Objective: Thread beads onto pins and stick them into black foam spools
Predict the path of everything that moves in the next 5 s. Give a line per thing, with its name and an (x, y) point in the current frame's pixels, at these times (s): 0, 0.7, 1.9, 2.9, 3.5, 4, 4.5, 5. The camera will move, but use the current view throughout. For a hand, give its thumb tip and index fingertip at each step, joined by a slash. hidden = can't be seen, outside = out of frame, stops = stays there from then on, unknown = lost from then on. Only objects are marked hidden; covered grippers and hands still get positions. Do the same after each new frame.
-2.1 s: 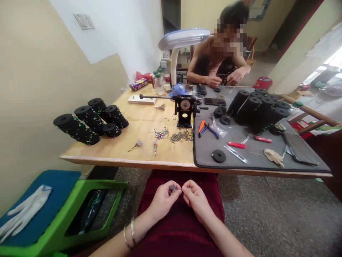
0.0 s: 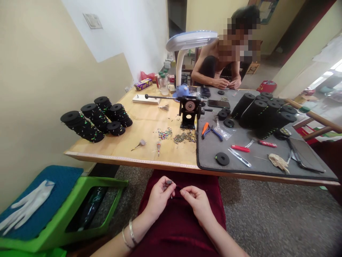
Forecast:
dark gray bead threader bundle: (168, 182) (169, 182) (173, 188) (176, 190) (178, 189) (176, 190) (170, 184) (167, 187)
left hand: (176, 184)/(172, 187) (175, 183)/(171, 187) (175, 188)/(176, 192) (177, 189)/(178, 193) (181, 191)/(180, 194) (180, 193)/(180, 196) (177, 184)/(179, 185) (176, 188)/(178, 188)
right hand: (181, 191)/(181, 194) (183, 191)/(185, 198) (182, 188)/(182, 194) (182, 189)/(180, 192) (187, 185)/(188, 190) (184, 187)/(186, 193) (184, 196)/(186, 199) (187, 189)/(190, 195)

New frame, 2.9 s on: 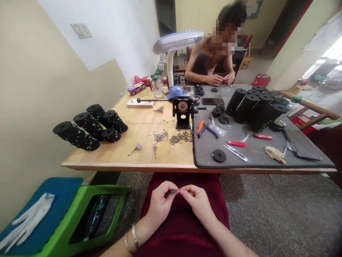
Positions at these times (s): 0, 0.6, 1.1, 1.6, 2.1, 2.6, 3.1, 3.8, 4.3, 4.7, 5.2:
dark gray bead threader bundle: (174, 191) (176, 190) (174, 191) (168, 186) (165, 189) (167, 185) (168, 186) (171, 178) (170, 153) stops
light gray bead threader bundle: (138, 147) (138, 147) (138, 147) (138, 147) (138, 147) (138, 147) (138, 147) (138, 147) (138, 147) (139, 148) (173, 187)
left hand: (175, 190)/(177, 194) (179, 191)/(178, 194) (179, 194)/(180, 196) (175, 185)/(177, 186) (175, 189)/(176, 189) (179, 184)/(177, 189) (181, 184)/(179, 191) (178, 177)/(179, 179) (161, 152)/(164, 143) (138, 151)/(138, 146) (178, 193)/(176, 190)
right hand: (180, 190)/(179, 193) (185, 185)/(187, 190) (182, 188)/(185, 193) (183, 196)/(185, 199) (185, 189)/(189, 194) (184, 190)/(187, 197) (184, 191)/(186, 197) (183, 187)/(188, 192) (191, 181)/(192, 187) (189, 181)/(190, 187) (184, 185)/(187, 190)

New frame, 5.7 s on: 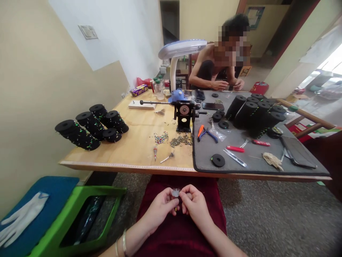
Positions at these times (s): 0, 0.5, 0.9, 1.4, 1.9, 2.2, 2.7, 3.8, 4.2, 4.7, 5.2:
light gray bead threader bundle: (175, 193) (174, 193) (170, 191) (169, 191) (170, 193) (173, 195) (175, 196) (161, 199) (152, 191) (162, 182) (135, 151)
left hand: (183, 199)/(179, 199) (181, 198)/(179, 197) (179, 194)/(175, 195) (176, 192)/(173, 196) (176, 194)/(173, 198) (179, 196)/(177, 201) (181, 198)/(179, 202) (175, 203)/(171, 206) (166, 195)/(162, 198) (179, 186)/(174, 189) (138, 155)/(138, 153)
right hand: (179, 191)/(182, 196) (180, 189)/(183, 196) (181, 191)/(185, 199) (178, 193)/(183, 201) (179, 192)/(182, 199) (179, 190)/(181, 197) (182, 188)/(183, 195) (180, 202)/(179, 208) (188, 189)/(185, 195) (182, 191)/(176, 186) (188, 179)/(190, 185)

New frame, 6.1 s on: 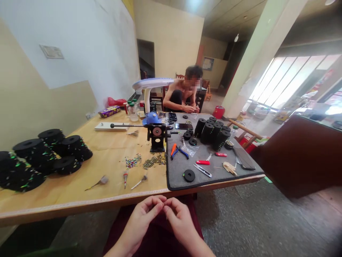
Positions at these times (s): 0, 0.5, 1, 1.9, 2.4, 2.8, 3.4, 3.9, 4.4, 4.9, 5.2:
silver thread snips: (203, 170) (201, 168) (179, 210) (193, 180) (205, 169) stops
thin line with tiny beads: hidden (167, 221) (164, 221) (163, 213) (167, 222) (149, 194) hidden hidden hidden hidden hidden
left hand: (163, 203)/(162, 209) (160, 204)/(157, 211) (164, 219)/(158, 227) (165, 222)/(160, 229) (162, 216)/(160, 222) (146, 194)/(147, 198) (121, 216)/(126, 212) (120, 213)/(127, 207) (119, 212)/(126, 205) (120, 212)/(124, 195) (118, 210)/(127, 194)
right hand: (167, 203)/(165, 208) (207, 172)/(204, 172) (178, 213)/(177, 216) (192, 185)/(192, 183) (183, 184)/(178, 183) (150, 197)/(152, 204) (136, 193)/(136, 198) (131, 192)/(131, 196) (128, 192)/(130, 195) (127, 192)/(130, 194) (135, 194)/(134, 197)

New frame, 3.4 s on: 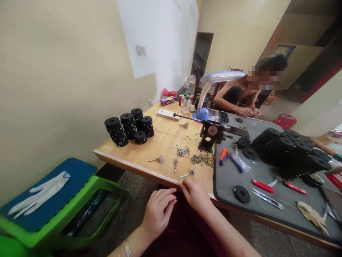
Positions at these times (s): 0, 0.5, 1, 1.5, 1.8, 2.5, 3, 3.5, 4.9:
thin line with tiny beads: hidden hidden hidden hidden hidden (187, 185) (188, 187) (201, 196) (199, 195)
left hand: (172, 201)/(176, 200) (171, 198)/(177, 195) (170, 195)/(175, 192) (170, 195)/(174, 182) (169, 193)/(176, 182) (170, 193)/(176, 183) (176, 190)/(180, 183) (199, 200)/(200, 205) (199, 197)/(197, 202)
right hand: (183, 185)/(182, 189) (179, 181)/(179, 186) (177, 181)/(178, 184) (176, 180)/(177, 183) (183, 185)/(181, 188) (203, 191)/(201, 193) (202, 191)/(199, 193) (207, 203)/(204, 205) (204, 200)/(200, 202)

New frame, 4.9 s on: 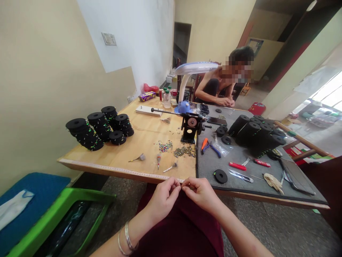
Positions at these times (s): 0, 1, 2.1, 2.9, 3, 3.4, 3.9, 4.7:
thin line with tiny beads: (181, 185) (180, 186) (186, 186) stops
left hand: (180, 186)/(179, 191) (177, 184)/(176, 190) (184, 188)/(183, 187) (186, 189)/(183, 195) (186, 189)/(184, 196) (187, 187)/(187, 192) stops
right hand: (186, 188)/(183, 191) (186, 188)/(184, 191) (194, 188)/(187, 187) (196, 186)/(194, 190) (196, 186)/(195, 190) (195, 190)/(192, 193) (194, 192)/(192, 196) (193, 192)/(191, 195)

